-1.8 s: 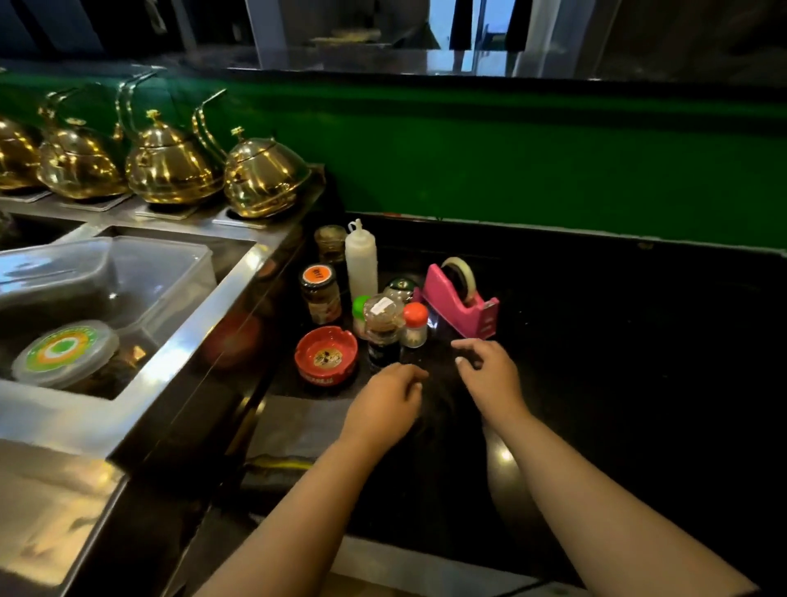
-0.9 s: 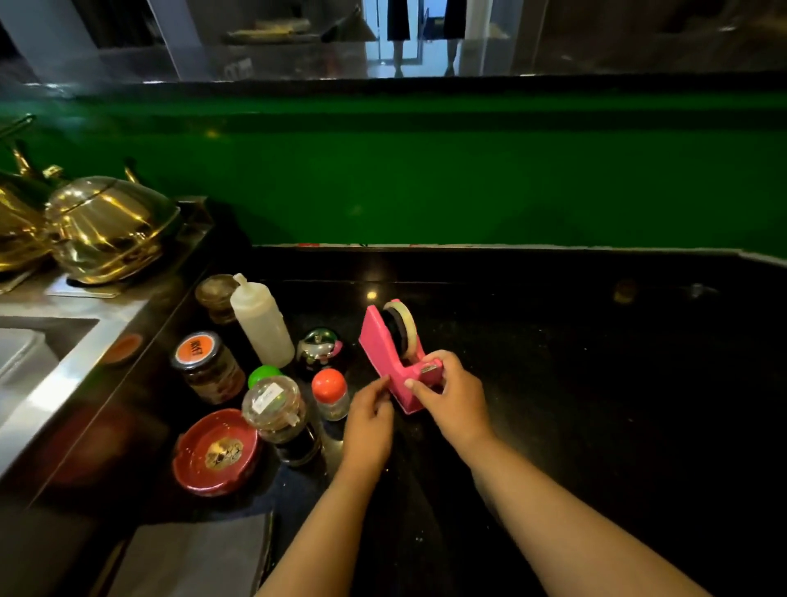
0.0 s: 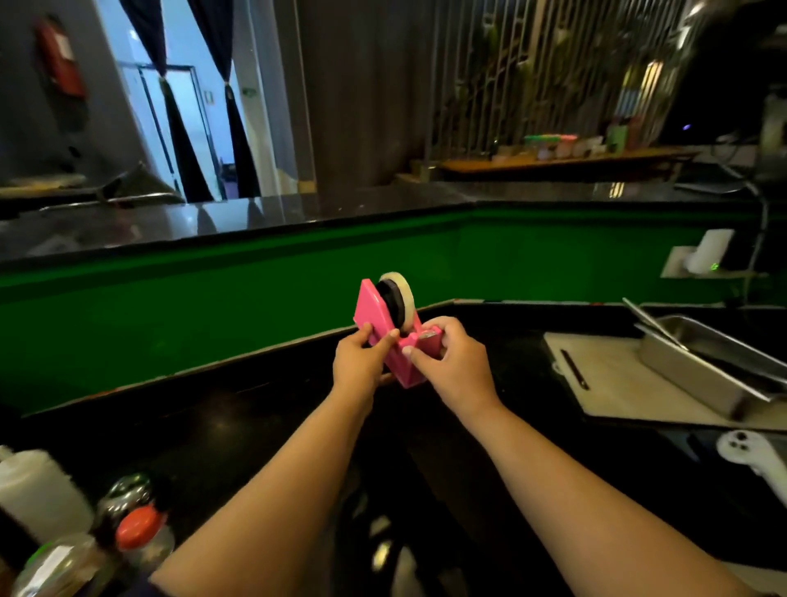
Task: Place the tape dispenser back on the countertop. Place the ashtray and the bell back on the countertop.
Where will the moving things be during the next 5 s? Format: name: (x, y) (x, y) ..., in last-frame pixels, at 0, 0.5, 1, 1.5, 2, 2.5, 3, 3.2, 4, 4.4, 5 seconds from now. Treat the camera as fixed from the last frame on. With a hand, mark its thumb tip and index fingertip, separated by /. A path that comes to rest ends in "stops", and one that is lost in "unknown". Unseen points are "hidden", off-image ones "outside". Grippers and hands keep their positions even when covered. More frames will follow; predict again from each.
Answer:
pink tape dispenser: (395, 330) (496, 171) (507, 174) (497, 176) stops
chrome service bell: (128, 499) (128, 499) (128, 499) (128, 499) (128, 499) (128, 499) (128, 499) (128, 499) (118, 497) (137, 479) (272, 502)
left hand: (397, 331)/(372, 320) (497, 165)/(478, 165) (498, 168)/(493, 173) (489, 191)/(478, 186) (481, 193)/(471, 189) (392, 284)/(388, 272) outside/(149, 595) outside outside outside outside
right hand: (402, 350)/(421, 332) (506, 170)/(521, 161) (515, 164)/(526, 161) (504, 175)/(520, 163) (502, 186)/(514, 182) (437, 276)/(432, 265) (243, 547)/(228, 519) outside/(153, 572) (116, 537)/(110, 481) (133, 517)/(132, 460) (258, 539)/(267, 464)

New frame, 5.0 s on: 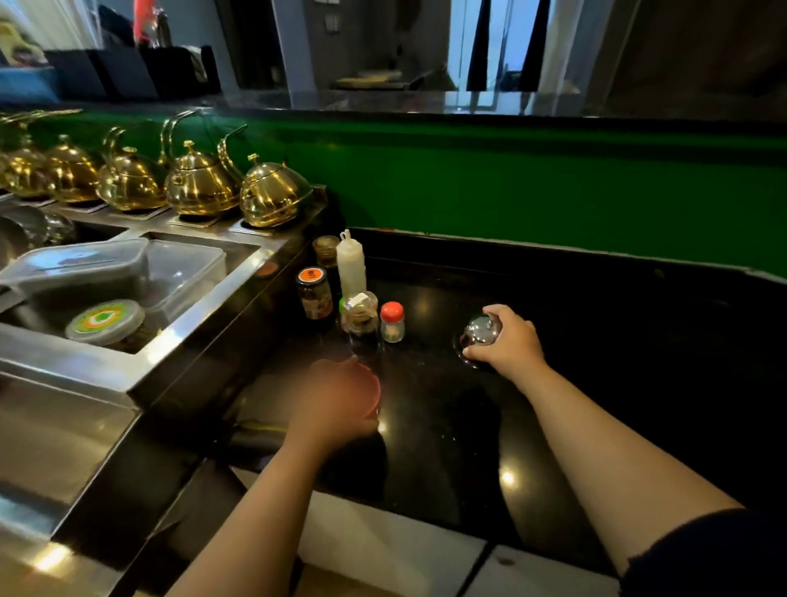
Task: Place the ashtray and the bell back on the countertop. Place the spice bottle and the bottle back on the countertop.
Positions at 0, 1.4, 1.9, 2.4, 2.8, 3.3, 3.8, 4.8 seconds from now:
red ashtray: (352, 389) outside (782, 93) (776, 94) (765, 95) (765, 95) hidden hidden
chrome service bell: (482, 334) outside outside outside outside hidden hidden hidden
glass cruet of dark sauce: (360, 320) (360, 320) (360, 320) (360, 320) (360, 320) (360, 320) (360, 320) (330, 209)
red-capped shaker: (392, 321) (392, 321) (392, 321) (392, 321) (392, 321) (392, 321) (392, 321) (381, 214)
left hand: (378, 420)/(352, 352) outside outside outside/(753, 57) (714, 137)/(695, 114) (434, 272)/(425, 259) (360, 334)/(342, 277) (349, 219)/(326, 194)
right hand: (464, 352)/(485, 311) outside outside outside outside (500, 282)/(503, 255) (393, 325)/(393, 287) (374, 217)/(376, 186)

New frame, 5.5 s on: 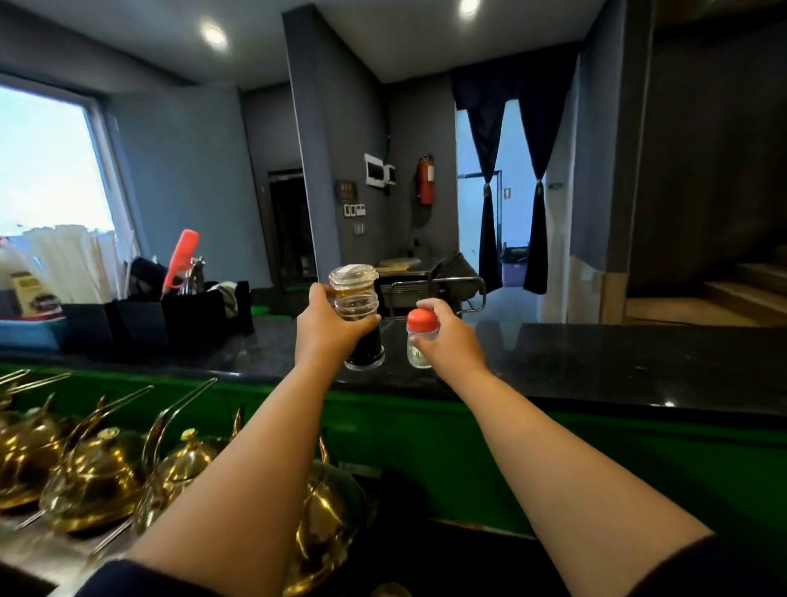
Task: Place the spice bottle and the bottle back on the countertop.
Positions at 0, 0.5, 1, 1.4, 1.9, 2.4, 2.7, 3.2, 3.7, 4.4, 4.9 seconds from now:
red-capped shaker: (422, 337) (410, 337) (409, 335) (407, 333) stops
glass jar with orange-labelled lid: outside outside outside outside outside outside outside outside (369, 356) (432, 332) (437, 327)
white squeeze bottle: outside outside outside outside outside outside outside (511, 563) (457, 326) (480, 309) (479, 308)
left hand: (379, 315)/(341, 296) (376, 317)/(346, 301) (376, 350)/(347, 328) (372, 346)/(337, 329) (374, 478)/(379, 458) outside outside outside/(385, 562) (397, 329)/(337, 307) (454, 311)/(411, 289) (457, 344)/(413, 309)
right hand: (410, 337)/(417, 305) (396, 350)/(426, 319) (397, 355)/(418, 345) (396, 353)/(420, 341) (428, 521)/(431, 468) outside outside (488, 564)/(521, 503) (444, 321)/(472, 299) (468, 310)/(494, 285) (473, 339)/(497, 317)

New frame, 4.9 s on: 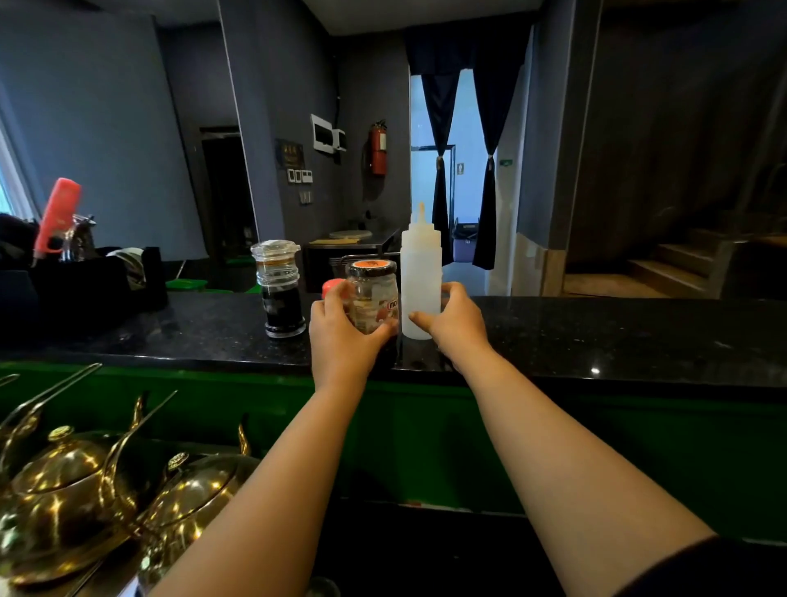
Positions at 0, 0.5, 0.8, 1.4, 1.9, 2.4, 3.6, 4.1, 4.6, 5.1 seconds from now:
glass cruet of dark sauce: outside outside outside outside outside outside (222, 297) (227, 299) (231, 300) (234, 301)
green-capped shaker: outside outside outside outside outside outside (293, 320) stops
left hand: (394, 318)/(345, 279) (392, 328)/(353, 297) (336, 450)/(337, 417) outside outside outside (242, 285)/(195, 274) (250, 305)/(202, 288) (254, 340)/(215, 327) (247, 342)/(214, 326)
right hand: (412, 312)/(439, 288) (414, 322)/(445, 297) (409, 434)/(414, 393) outside outside outside/(432, 549) (276, 310)/(297, 286) (275, 320)/(299, 306) (261, 269)/(284, 224) (250, 268)/(264, 242)

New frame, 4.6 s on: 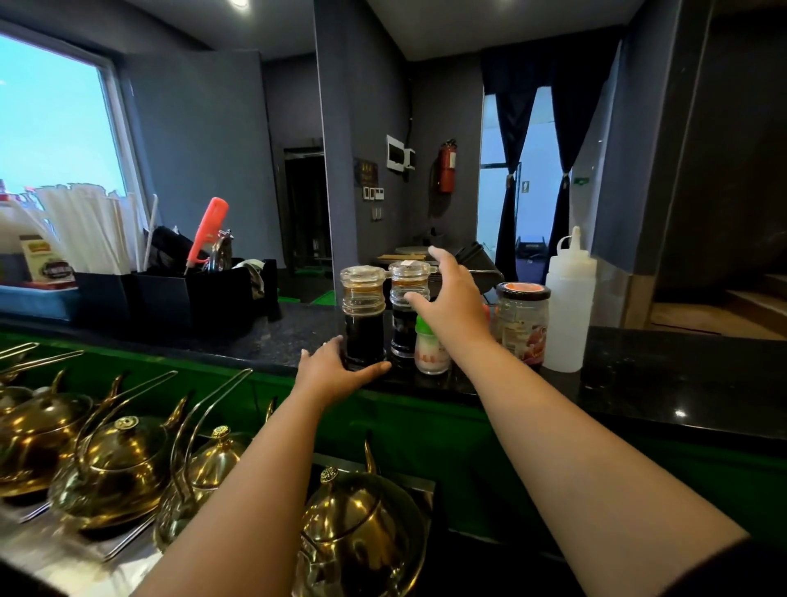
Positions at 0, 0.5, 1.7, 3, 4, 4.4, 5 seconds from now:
glass cruet of dark sauce: (408, 308) (404, 309) (394, 293) stops
red-capped shaker: (470, 326) (470, 326) (470, 326) (470, 326) hidden hidden (427, 319)
green-capped shaker: (432, 346) (432, 346) (432, 346) (431, 342) (414, 343) stops
left hand: (395, 360)/(345, 342) (382, 361)/(342, 341) (364, 395)/(331, 343) (387, 398)/(359, 352) (372, 386)/(359, 353) (371, 384)/(358, 354) (371, 391)/(360, 353)
right hand: (408, 290)/(430, 247) (390, 288)/(401, 262) (346, 337)/(384, 311) (419, 342)/(439, 297) (472, 334)/(465, 297) unknown

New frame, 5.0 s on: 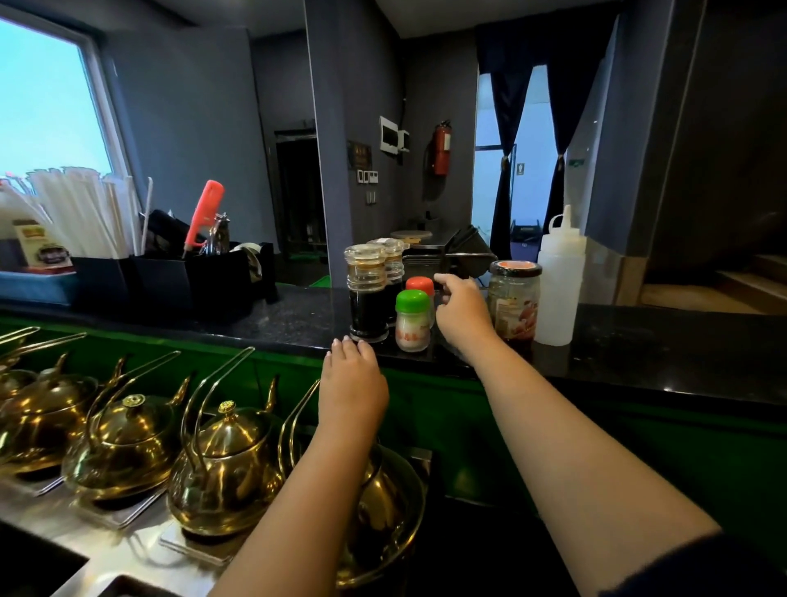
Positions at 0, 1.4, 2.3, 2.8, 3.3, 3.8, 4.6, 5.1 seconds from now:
glass jar with orange-labelled lid: (514, 303) (510, 297) (448, 306) (448, 306) (448, 306) (448, 306) (448, 306) hidden
white squeeze bottle: (559, 284) (559, 284) (559, 284) (561, 280) (478, 279) (483, 281) (483, 281) hidden
left hand: (371, 366)/(359, 331) (404, 385)/(385, 336) (426, 385)/(403, 339) (503, 394)/(501, 348) (489, 400)/(501, 343) (491, 409)/(503, 348) outside/(766, 441) outside
right hand: (444, 305)/(436, 274) (488, 312)/(537, 298) (473, 319)/(498, 299) (534, 317)/(573, 297) (460, 315)/(477, 293) (504, 337)/(513, 318) outside outside

